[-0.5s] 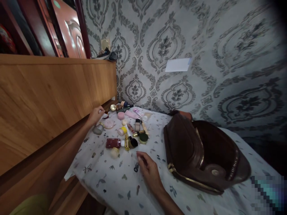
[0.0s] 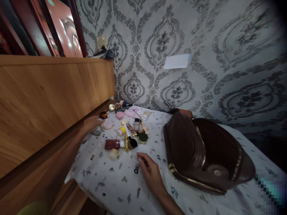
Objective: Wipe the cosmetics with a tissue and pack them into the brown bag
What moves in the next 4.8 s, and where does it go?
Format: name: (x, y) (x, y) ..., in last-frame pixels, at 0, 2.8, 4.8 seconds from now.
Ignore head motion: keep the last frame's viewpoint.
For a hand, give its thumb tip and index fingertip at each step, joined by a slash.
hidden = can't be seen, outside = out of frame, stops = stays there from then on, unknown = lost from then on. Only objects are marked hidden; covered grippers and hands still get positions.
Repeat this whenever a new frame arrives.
white tissue: (100, 122) (113, 108) (148, 173)
red jar with rose-gold lid: (117, 106) (122, 102) (162, 165)
left hand: (104, 120)/(100, 120) (123, 103)/(120, 103) (153, 152)/(157, 144)

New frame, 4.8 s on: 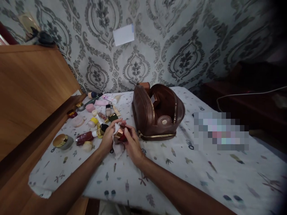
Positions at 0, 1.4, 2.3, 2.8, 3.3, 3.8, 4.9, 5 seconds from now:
white tissue: (118, 147) (119, 132) (112, 136) (110, 132) (114, 131) (115, 128) (120, 125) (120, 125)
red jar with rose-gold lid: (120, 134) (123, 131) (118, 135) (115, 148) (117, 138) (121, 135) stops
left hand: (118, 127)/(122, 119) (116, 128)/(120, 128) (107, 121)/(113, 123) (112, 119)/(114, 127) (114, 124)/(115, 130) (116, 128)/(121, 124) (120, 132)/(122, 126) (118, 130)/(121, 126)

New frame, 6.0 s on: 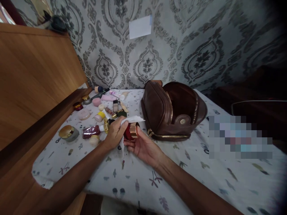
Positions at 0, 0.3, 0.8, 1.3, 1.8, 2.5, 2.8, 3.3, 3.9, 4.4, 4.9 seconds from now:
white tissue: (129, 121) (133, 123) (129, 122) (132, 124) (134, 122) (131, 120) (134, 120) (123, 139) (123, 138) (122, 141) (121, 143)
red jar with rose-gold lid: (131, 130) (136, 131) (132, 132) (133, 133) (134, 131) (133, 130) (137, 130) (133, 129) (135, 133) (142, 127) (139, 128)
left hand: (128, 121)/(128, 127) (137, 135)/(137, 119) (129, 123)/(131, 125) (128, 122)/(133, 124) (130, 123)/(138, 121) (129, 120)/(135, 120) (131, 124)/(137, 120) (128, 120)/(133, 118) (129, 121)/(135, 120) (132, 127)/(135, 128) (129, 127)/(126, 134)
right hand: (136, 125)/(126, 133) (142, 122)/(131, 137) (136, 125)/(129, 130) (138, 125)/(129, 134) (140, 126)/(127, 133) (137, 124)/(130, 130) (140, 125)/(132, 130) (137, 124)/(129, 130) (138, 125)/(130, 132) (145, 121)/(137, 127) (143, 125)/(134, 128)

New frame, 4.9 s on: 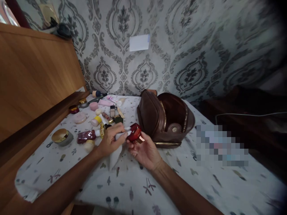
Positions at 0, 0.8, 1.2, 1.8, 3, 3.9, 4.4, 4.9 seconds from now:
white tissue: (117, 148) (109, 131) stops
red jar with rose-gold lid: (135, 134) (132, 139) (134, 139) (181, 103) (176, 99) hidden hidden hidden
left hand: (127, 132)/(123, 139) (118, 124)/(121, 118) (133, 145)/(144, 129) (181, 109)/(185, 95) (156, 103)/(161, 101) stops
right hand: (140, 132)/(131, 134) (123, 152)/(133, 133) (123, 147)/(135, 132) (172, 110)/(180, 99) (169, 103)/(179, 101) (151, 109)/(153, 106) (154, 111)/(156, 110) (156, 107)/(159, 105)

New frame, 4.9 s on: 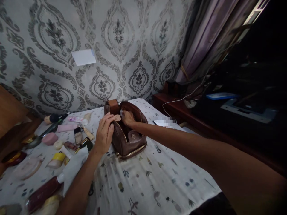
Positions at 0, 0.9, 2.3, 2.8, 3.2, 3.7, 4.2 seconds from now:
left hand: (112, 125)/(117, 120) (112, 125)/(117, 119) (125, 112)/(124, 110) (122, 118)/(121, 115) (125, 119)/(125, 116) (119, 127)/(122, 119) (122, 125)/(122, 117)
right hand: (120, 117)/(122, 114) (122, 120)/(123, 116) (121, 126)/(121, 122) unknown

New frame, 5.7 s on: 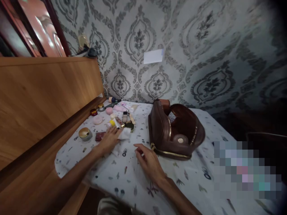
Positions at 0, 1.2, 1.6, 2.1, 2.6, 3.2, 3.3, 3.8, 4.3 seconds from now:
white tissue: (123, 135) (84, 109) (88, 117) (93, 130) (110, 139) (111, 141) (111, 142) (111, 143) (120, 129)
frosted jar with gold lid: (85, 134) (85, 134) (86, 132) (88, 129) (118, 137) (128, 131) (128, 131) (129, 132) (125, 136)
dark red tube with white cap: (100, 136) (100, 136) (100, 136) (100, 136) (102, 136) (104, 135) (104, 132) (102, 128) (102, 128)
left hand: (120, 140)/(123, 130) (83, 111)/(87, 109) (93, 134)/(94, 130) (94, 126)/(95, 124) (110, 126)/(114, 129) (104, 138)/(105, 130) (103, 135)/(105, 128) (109, 146)/(111, 140) (119, 131)/(123, 128)
right hand: (138, 151)/(132, 148) (122, 142)/(124, 137) (121, 142)/(123, 138) (118, 143)/(118, 139) (125, 136)/(122, 137) (134, 133)/(127, 133) (134, 132)/(127, 133) (135, 132)/(128, 132) (129, 134)/(128, 134)

